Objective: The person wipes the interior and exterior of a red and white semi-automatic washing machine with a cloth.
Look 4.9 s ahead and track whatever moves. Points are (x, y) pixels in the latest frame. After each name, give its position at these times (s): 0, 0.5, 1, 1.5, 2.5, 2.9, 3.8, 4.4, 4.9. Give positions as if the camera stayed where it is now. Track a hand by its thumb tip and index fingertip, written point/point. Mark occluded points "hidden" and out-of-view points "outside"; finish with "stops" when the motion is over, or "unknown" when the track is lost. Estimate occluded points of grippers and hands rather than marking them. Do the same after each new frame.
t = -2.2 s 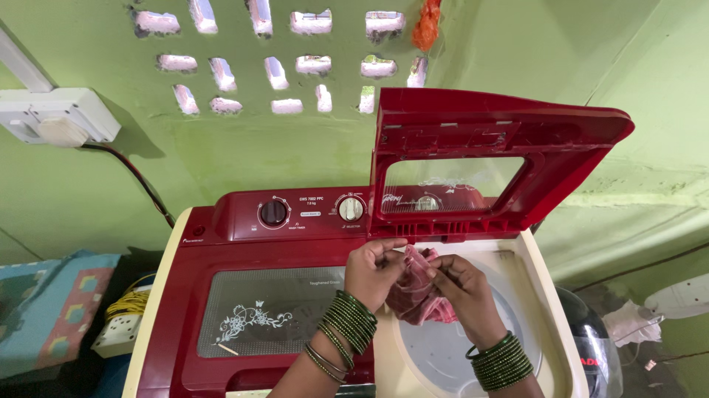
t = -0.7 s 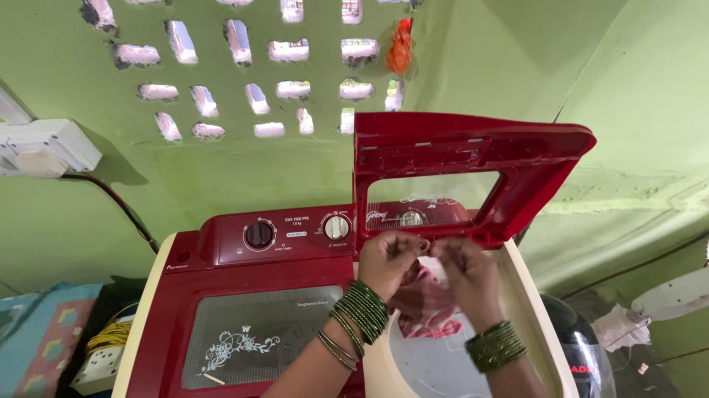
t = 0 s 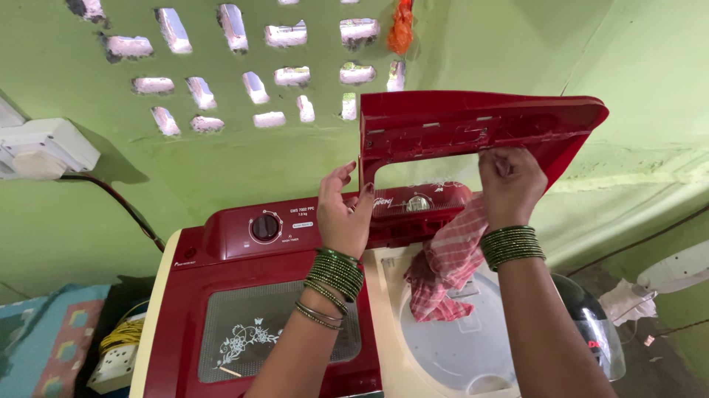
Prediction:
pink checked cloth: (445, 265) (437, 262) (431, 267) (417, 258) (444, 260) (431, 260) (401, 254) (408, 259) (376, 246)
left hand: (368, 188)/(352, 165) (362, 167)/(356, 149) (361, 165)/(359, 147) (362, 166)/(359, 145) (362, 166)/(355, 146) (359, 164)/(356, 144) (361, 165)/(357, 145) (364, 165)/(360, 149) (363, 174)/(358, 147)
right hand: (486, 155)/(493, 155) (476, 153)/(481, 153) (465, 155)/(468, 155) (451, 160)/(454, 163) (521, 155)/(524, 159) (466, 155)/(472, 154) (410, 160)/(412, 161) (428, 160)/(430, 165) (383, 167)/(388, 167)

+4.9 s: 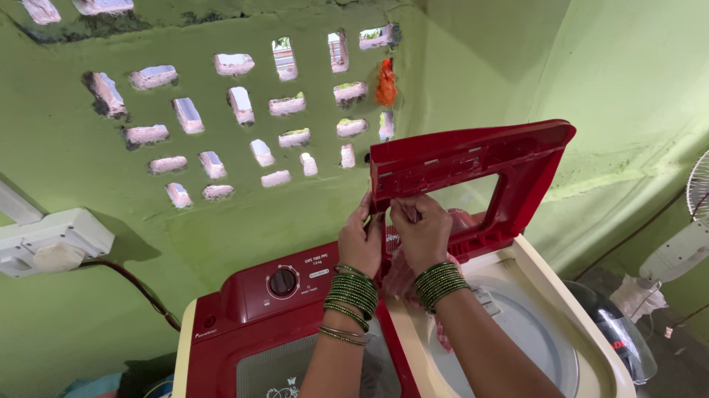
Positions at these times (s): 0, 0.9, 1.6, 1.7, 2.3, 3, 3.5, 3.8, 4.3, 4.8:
pink checked cloth: (403, 279) (408, 291) (415, 311) (416, 315) (425, 318) (425, 324) (426, 321) (422, 325) stops
left hand: (377, 214)/(368, 191) (368, 232)/(364, 202) (386, 273)/(390, 269) (390, 280)/(392, 277) (401, 300)/(405, 286) (412, 300)/(410, 293) (401, 295)/(404, 287) (401, 297)/(406, 299) (400, 308)/(404, 307) (396, 312)/(400, 314)
right hand: (395, 204)/(400, 204) (381, 220)/(383, 216) (399, 277)/(396, 266) (405, 287)/(402, 274) (419, 302)/(418, 297) (418, 306)/(414, 304) (427, 290)/(421, 287) (415, 307)/(413, 299) (411, 311)/(413, 305) (415, 306)/(417, 304)

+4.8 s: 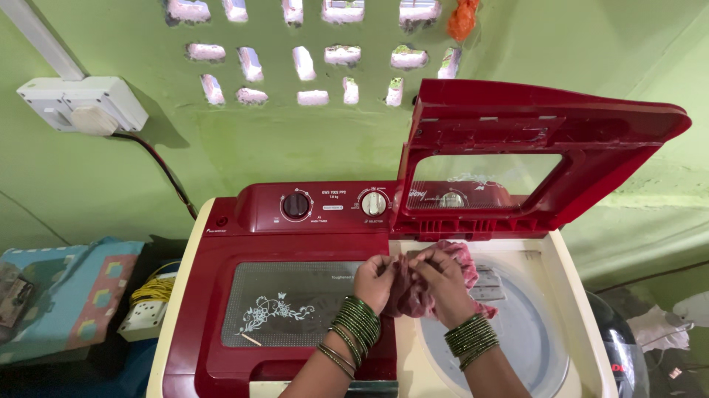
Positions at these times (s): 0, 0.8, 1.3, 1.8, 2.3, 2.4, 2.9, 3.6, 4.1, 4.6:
pink checked cloth: (419, 287) (419, 298) (425, 285) (418, 273) (439, 269) (440, 270) (450, 265) (451, 269) (442, 265) (448, 267)
left hand: (395, 263)/(399, 267) (395, 291)/(394, 292) (399, 260)/(401, 259) (387, 261)/(388, 253) (370, 255)/(373, 243) (367, 257)/(370, 240) (368, 256)/(360, 232) stops
right hand: (416, 263)/(418, 262) (373, 247)/(373, 240) (426, 276)/(424, 282) (412, 243)/(412, 231) (387, 242)/(394, 220) (388, 242)/(396, 218) (401, 233)/(401, 224) (406, 243)/(414, 223) (395, 240)/(396, 228) (415, 251)/(412, 235)

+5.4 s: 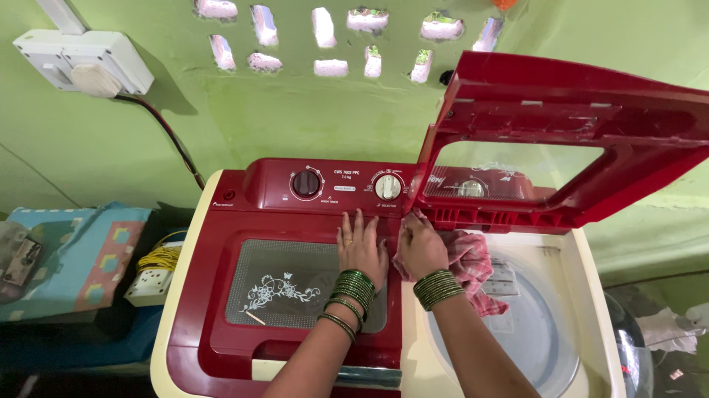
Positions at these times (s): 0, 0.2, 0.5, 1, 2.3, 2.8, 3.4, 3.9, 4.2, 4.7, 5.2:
pink checked cloth: (458, 261) (459, 262) (462, 262) (464, 263) (445, 264) (443, 254) (446, 254) (460, 259) (458, 257) (450, 255) (460, 260)
left hand: (381, 243)/(372, 215) (385, 241)/(373, 214) (389, 242)/(373, 217) (388, 244)/(373, 217) (393, 244)/(372, 216) (395, 244)/(373, 215) (397, 243)/(375, 214) (397, 246)/(373, 216) stops
right hand: (406, 228)/(409, 216) (408, 229)/(410, 217) (415, 235)/(411, 220) (417, 237)/(428, 217) (456, 252)/(465, 226) (451, 233)/(465, 211) (462, 237)/(465, 219) (486, 248)/(490, 233) (482, 238)/(490, 216) (467, 235)/(479, 216) (484, 247)/(485, 231)

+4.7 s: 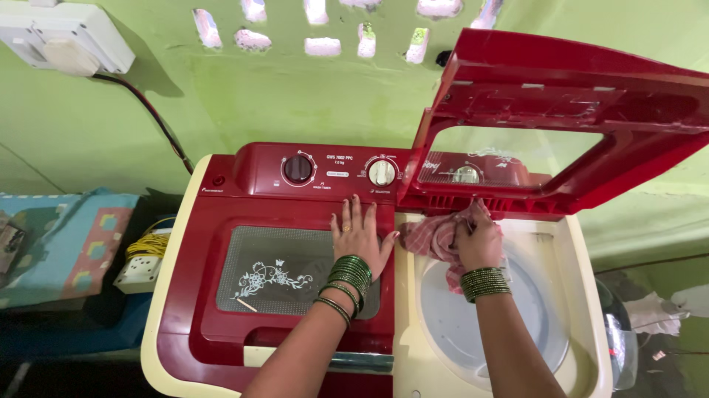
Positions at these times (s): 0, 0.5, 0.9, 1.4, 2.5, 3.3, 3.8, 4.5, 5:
pink checked cloth: (445, 241) (455, 246) (476, 248) (474, 249) (485, 222) (454, 214) (478, 229) (476, 245) (481, 242)
right hand: (463, 221)/(475, 201) (479, 233)/(481, 217) (530, 236)/(537, 221) (520, 220)/(529, 210) (552, 168)/(568, 162) (491, 134)/(495, 138) (439, 148)/(441, 137) (421, 189)/(423, 184) (429, 198)/(424, 191)

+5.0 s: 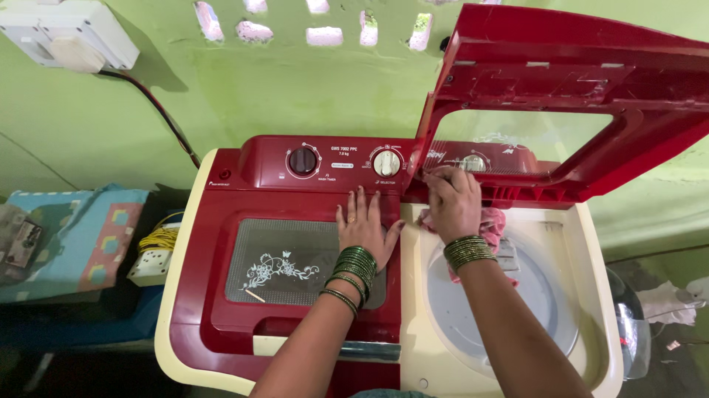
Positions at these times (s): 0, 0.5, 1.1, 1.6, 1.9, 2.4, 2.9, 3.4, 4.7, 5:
pink checked cloth: (486, 228) (470, 235) (483, 233) (484, 231) (477, 227) (465, 224) (492, 227) (485, 234) stops
left hand: (401, 222)/(372, 190) (399, 221)/(372, 190) (400, 223)/(372, 191) (400, 223)/(372, 191) (401, 224)/(373, 193) (399, 224)/(371, 194) (398, 226)/(371, 194) (417, 181)/(394, 146) (424, 136)/(416, 95) (423, 137)/(416, 117)
right hand: (434, 185)/(428, 178) (496, 186)/(488, 178) (531, 191)/(523, 182) (432, 190)/(424, 178) (426, 194)/(425, 163) (491, 144)/(479, 114) (568, 152)/(592, 113) (564, 147)/(609, 109) (544, 146)/(588, 110) (563, 153)/(598, 124)

